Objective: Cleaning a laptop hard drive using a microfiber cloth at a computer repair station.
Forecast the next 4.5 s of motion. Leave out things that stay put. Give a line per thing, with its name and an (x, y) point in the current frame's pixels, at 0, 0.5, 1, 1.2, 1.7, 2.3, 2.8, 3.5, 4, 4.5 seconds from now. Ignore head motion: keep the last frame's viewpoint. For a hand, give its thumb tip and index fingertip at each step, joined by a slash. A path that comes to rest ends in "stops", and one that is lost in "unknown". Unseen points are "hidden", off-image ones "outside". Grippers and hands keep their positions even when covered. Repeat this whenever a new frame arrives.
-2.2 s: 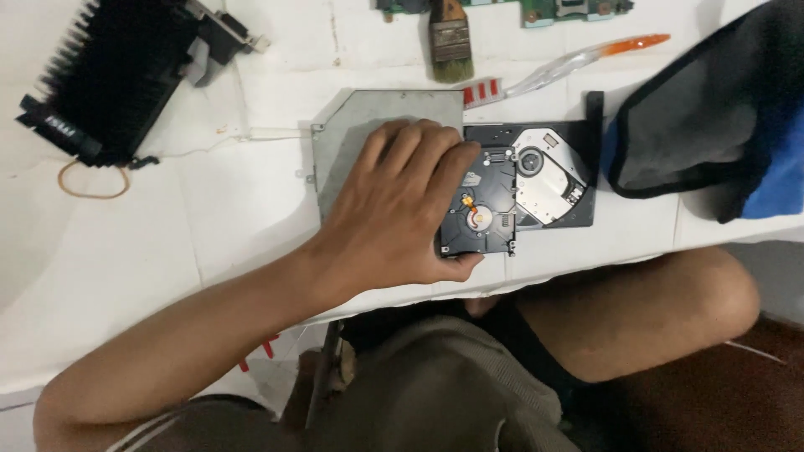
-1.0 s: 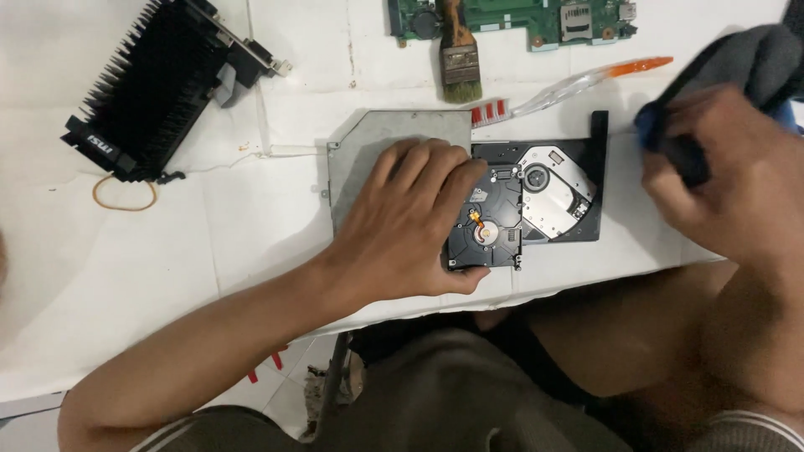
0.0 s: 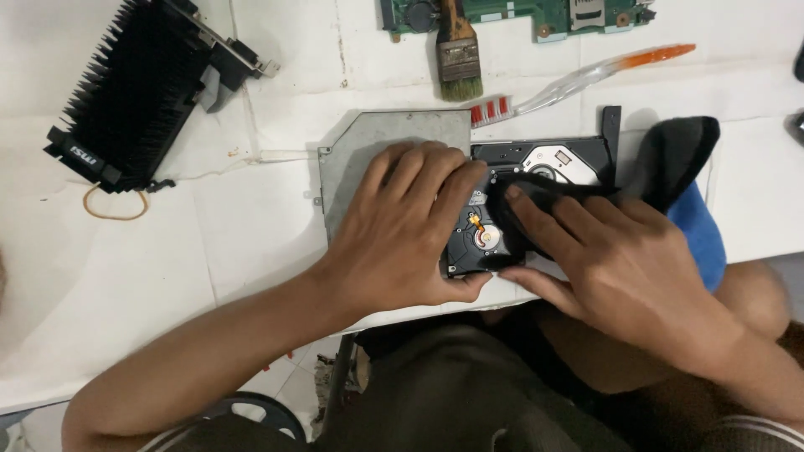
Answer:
gray and blue microfiber cloth: (641, 195) (612, 218) (612, 237) (594, 243) (601, 243) (603, 240) (599, 238) (620, 226) (620, 225) (614, 229)
right hand: (502, 275)/(517, 195) (487, 290)/(506, 200) (486, 303)/(506, 209) (508, 282)/(506, 210) (544, 262)/(509, 225) (541, 242)/(511, 201) (556, 245)/(530, 202) (543, 250)/(506, 217) (525, 241)/(497, 215) (536, 232)/(506, 205)

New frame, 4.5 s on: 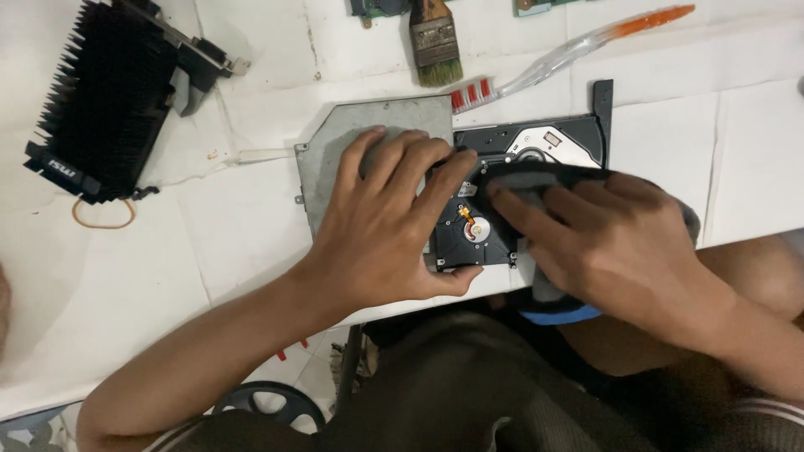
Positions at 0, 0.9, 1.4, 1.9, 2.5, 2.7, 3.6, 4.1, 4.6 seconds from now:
gray and blue microfiber cloth: (584, 229) (542, 228) (542, 232) (576, 243) (567, 238) (568, 237) (564, 236) (563, 237) (568, 243)
right hand: (527, 221)/(495, 196) (503, 240)/(454, 210) (551, 222)/(492, 216) (557, 260)/(503, 243) (533, 249)/(490, 236) (529, 251)/(490, 235) (528, 260)/(481, 233) (526, 256)/(484, 233) (532, 265)/(484, 234)

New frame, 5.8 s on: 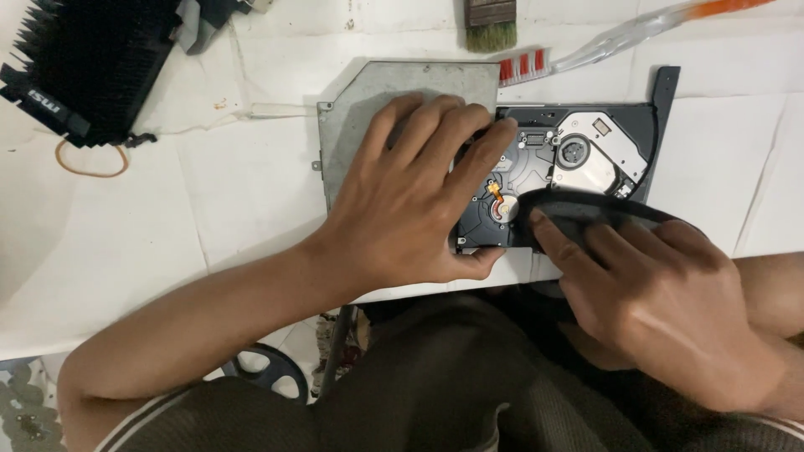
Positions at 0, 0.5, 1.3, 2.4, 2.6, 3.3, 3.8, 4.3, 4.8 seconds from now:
gray and blue microfiber cloth: (603, 239) (597, 255) (604, 252) (598, 254) (591, 263) (589, 266) (592, 260) (580, 262) (587, 250)
left hand: (500, 250)/(502, 129) (501, 248)/(505, 131) (502, 253)/(508, 128) (502, 257)/(506, 132) (502, 258)/(506, 133) (495, 260)/(505, 133) (495, 268)/(507, 131) (490, 268)/(506, 133) (490, 256)/(508, 137)
right hand: (583, 250)/(538, 222) (569, 302)/(527, 251) (567, 288)/(537, 241) (565, 304)/(571, 246) (560, 294)/(536, 263) (554, 278)/(527, 264) (555, 297)/(535, 259) (521, 276)/(493, 247) (503, 262)/(481, 222)

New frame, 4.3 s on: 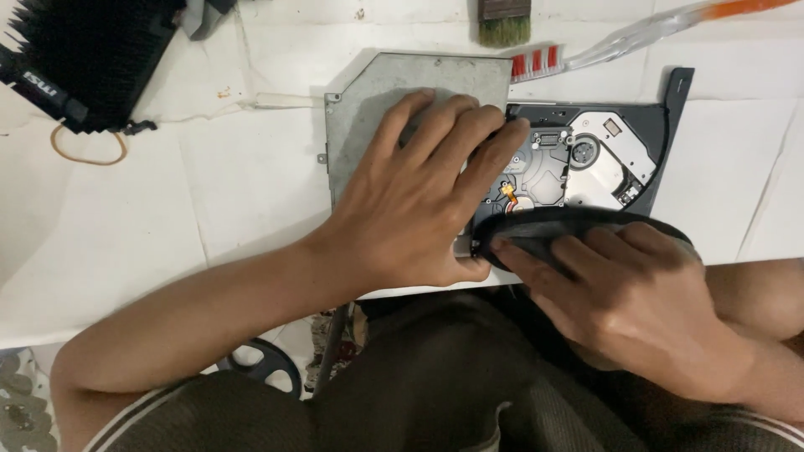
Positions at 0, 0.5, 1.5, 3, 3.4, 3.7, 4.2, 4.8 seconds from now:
gray and blue microfiber cloth: (588, 257) (595, 246) (590, 245) (600, 236) (606, 238) (614, 240) (635, 245) (631, 246)
left hand: (496, 262)/(518, 124) (495, 250)/(520, 129) (502, 258)/(517, 131) (498, 258)/(532, 108) (497, 254)/(530, 110) (503, 249)/(528, 123) stops
right hand: (526, 271)/(500, 241) (509, 256)/(487, 216) (549, 253)/(519, 214) (554, 215)/(529, 182) (581, 210)/(564, 157) (576, 212)/(560, 155) (577, 202)/(559, 149) (588, 214)/(570, 157)

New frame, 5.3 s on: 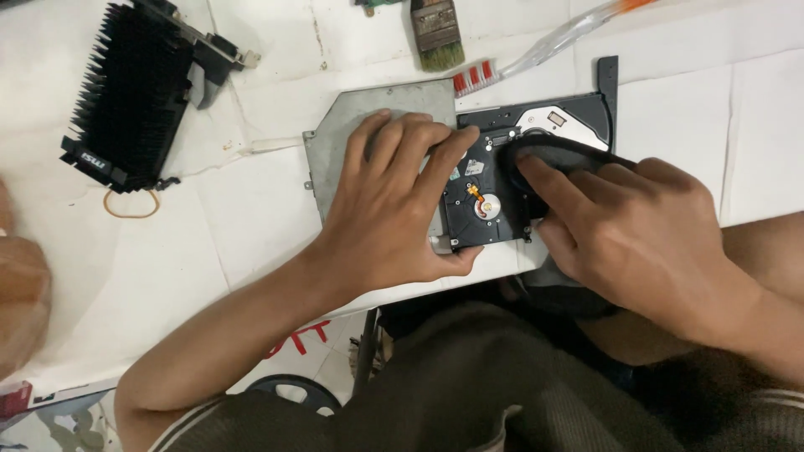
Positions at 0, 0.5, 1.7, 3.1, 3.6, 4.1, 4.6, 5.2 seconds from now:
laptop hard drive: (485, 186) (485, 187) (500, 228) (492, 267) (495, 263) stops
gray and blue microfiber cloth: (590, 223) (608, 227) (610, 222) (595, 228) (613, 230) (597, 230) (603, 232) (591, 230)
left hand: (477, 242)/(469, 133) (477, 242)/(470, 135) (498, 254)/(520, 240) (486, 284)/(491, 281) (489, 279)/(491, 279) (489, 282)/(491, 279) (490, 282)/(495, 281) (494, 281)/(501, 274)
right hand: (543, 207)/(527, 154) (546, 191)/(530, 153) (535, 255)/(511, 208) (527, 275)/(504, 243) (556, 273)/(527, 247) (551, 262)/(497, 238) (559, 271)/(518, 249) (546, 262)/(492, 241)

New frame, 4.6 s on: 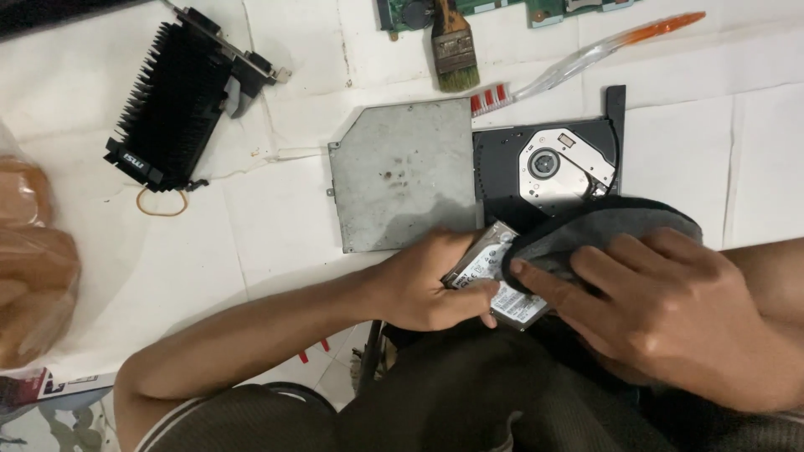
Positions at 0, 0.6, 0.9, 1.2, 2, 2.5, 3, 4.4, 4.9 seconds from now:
laptop hard drive: (500, 276) (502, 274) (508, 269) (507, 271) (511, 263) (517, 254) (514, 244) (520, 240) (521, 242)
gray and blue microfiber cloth: (603, 249) (592, 246) (588, 253) (580, 247) (574, 247) (606, 261) (595, 250) (605, 254) (613, 253)
left hand: (495, 291)/(499, 290) (498, 290)/(505, 284) (500, 301)/(495, 285) (511, 320)/(512, 272) (517, 312)/(525, 224) (514, 306)/(517, 242) (509, 282)/(527, 210) (505, 263)/(529, 209) (500, 268)/(529, 214)
right hand: (561, 284)/(521, 261) (548, 274)/(497, 253) (552, 252)/(523, 245) (530, 273)/(500, 269) (541, 225)/(505, 239) (590, 256)/(563, 241) (526, 275)/(504, 249) (572, 250)/(553, 246) (598, 255)/(577, 233)

